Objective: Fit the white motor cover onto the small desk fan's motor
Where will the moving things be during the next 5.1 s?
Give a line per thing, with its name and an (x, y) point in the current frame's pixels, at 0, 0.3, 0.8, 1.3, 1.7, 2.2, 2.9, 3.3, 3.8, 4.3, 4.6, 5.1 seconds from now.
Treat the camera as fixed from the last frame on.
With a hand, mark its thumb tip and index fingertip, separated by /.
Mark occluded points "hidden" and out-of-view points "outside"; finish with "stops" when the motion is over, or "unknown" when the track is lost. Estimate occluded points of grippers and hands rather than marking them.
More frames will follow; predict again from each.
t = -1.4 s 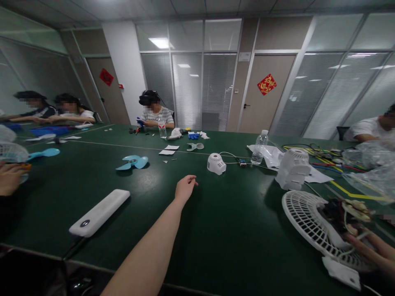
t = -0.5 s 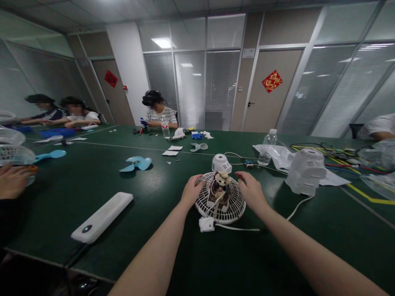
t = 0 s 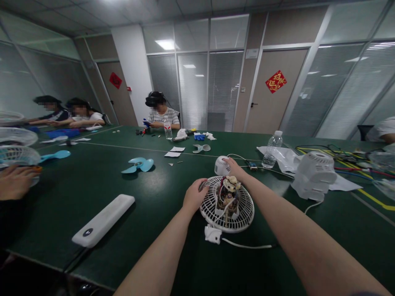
white desk fan head with grille and exposed motor: (226, 202) (228, 204) (231, 208) (242, 229) stops
white vented motor cover: (229, 166) (232, 165) (287, 174) (266, 188) (248, 200) (248, 200) (243, 197) stops
left hand: (207, 187)/(208, 180) (207, 187)/(209, 181) (211, 191)/(212, 182) (222, 194)/(219, 180) (241, 221)/(229, 180) (241, 225)/(228, 179) (235, 218)/(227, 182) (233, 219)/(229, 186) (232, 219)/(227, 185) (232, 220)/(228, 187) (230, 216)/(227, 187) (231, 215)/(227, 183)

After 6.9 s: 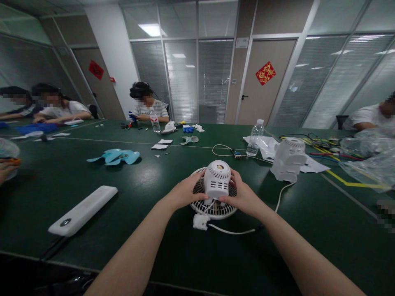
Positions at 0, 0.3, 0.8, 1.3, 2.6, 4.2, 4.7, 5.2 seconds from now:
white desk fan head with grille and exposed motor: (214, 205) (214, 205) (214, 205) (214, 205) (204, 197) (336, 245) (313, 226) (313, 226)
white vented motor cover: (217, 179) (216, 179) (215, 179) (216, 179) (216, 181) (361, 217) (358, 176) (355, 135)
left hand: (208, 196)/(208, 171) (207, 198)/(206, 168) (206, 199)/(206, 170) (207, 196)/(206, 171) (180, 168)/(183, 166) stops
right hand: (220, 198)/(228, 166) (219, 197)/(229, 165) (220, 195)/(230, 164) (220, 196)/(230, 164) (218, 204)/(222, 176) (372, 241)/outside unknown

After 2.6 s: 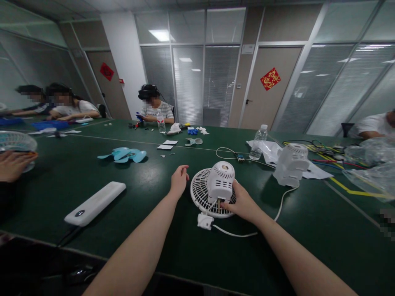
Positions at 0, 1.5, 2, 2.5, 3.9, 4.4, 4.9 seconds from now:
white desk fan head with grille and exposed motor: (210, 196) (329, 237) (307, 214) stops
white vented motor cover: (221, 182) (360, 222) (357, 182) (354, 144) (297, 147) (272, 144) (225, 140)
stack of white motor covers: (291, 165) (291, 165) (291, 165) (291, 165) (288, 162) (264, 160) (220, 158)
right hand: (222, 203)/(227, 177) (370, 245)/outside unknown

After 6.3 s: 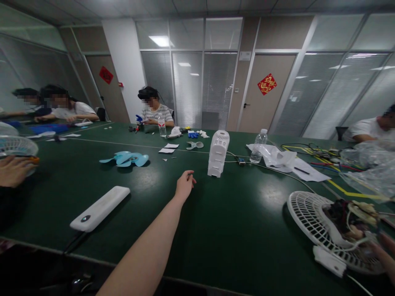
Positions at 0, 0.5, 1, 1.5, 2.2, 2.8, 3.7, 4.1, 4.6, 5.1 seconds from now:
white desk fan head with grille and exposed motor: hidden (265, 211) (214, 198) (212, 196) (213, 194) (213, 194) (214, 204) stops
white vented motor cover: (220, 142) (220, 142) (220, 142) (220, 142) (218, 142) (221, 137) (216, 178) (218, 181) stops
left hand: (192, 175)/(193, 172) (196, 180)/(198, 173) (198, 176)/(200, 176) (200, 177)/(199, 172) (198, 175)/(198, 171) (197, 175)/(199, 173) (199, 175)/(199, 173) (207, 176)/(206, 166) (218, 198)/(207, 165) (217, 197)/(208, 165)

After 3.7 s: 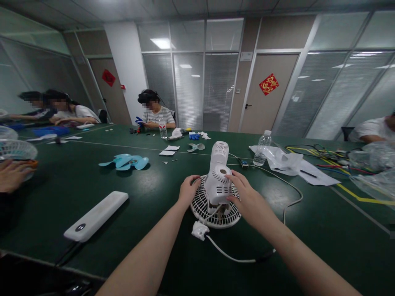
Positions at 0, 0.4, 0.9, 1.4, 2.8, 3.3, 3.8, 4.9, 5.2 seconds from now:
left hand: (200, 180)/(200, 177) (208, 182)/(208, 171) (221, 207)/(208, 170) (220, 206)/(209, 170) (219, 204)/(212, 172) (218, 204)/(213, 173) (218, 206)/(214, 173) (217, 208)/(213, 172) (216, 209)/(215, 178)
right hand: (231, 195)/(224, 176) (227, 203)/(228, 179) (225, 205)/(235, 179) (226, 204)/(235, 179) (228, 205)/(233, 179) (228, 207)/(232, 180) (228, 207)/(232, 181) (230, 208)/(230, 183) (231, 208)/(230, 184)

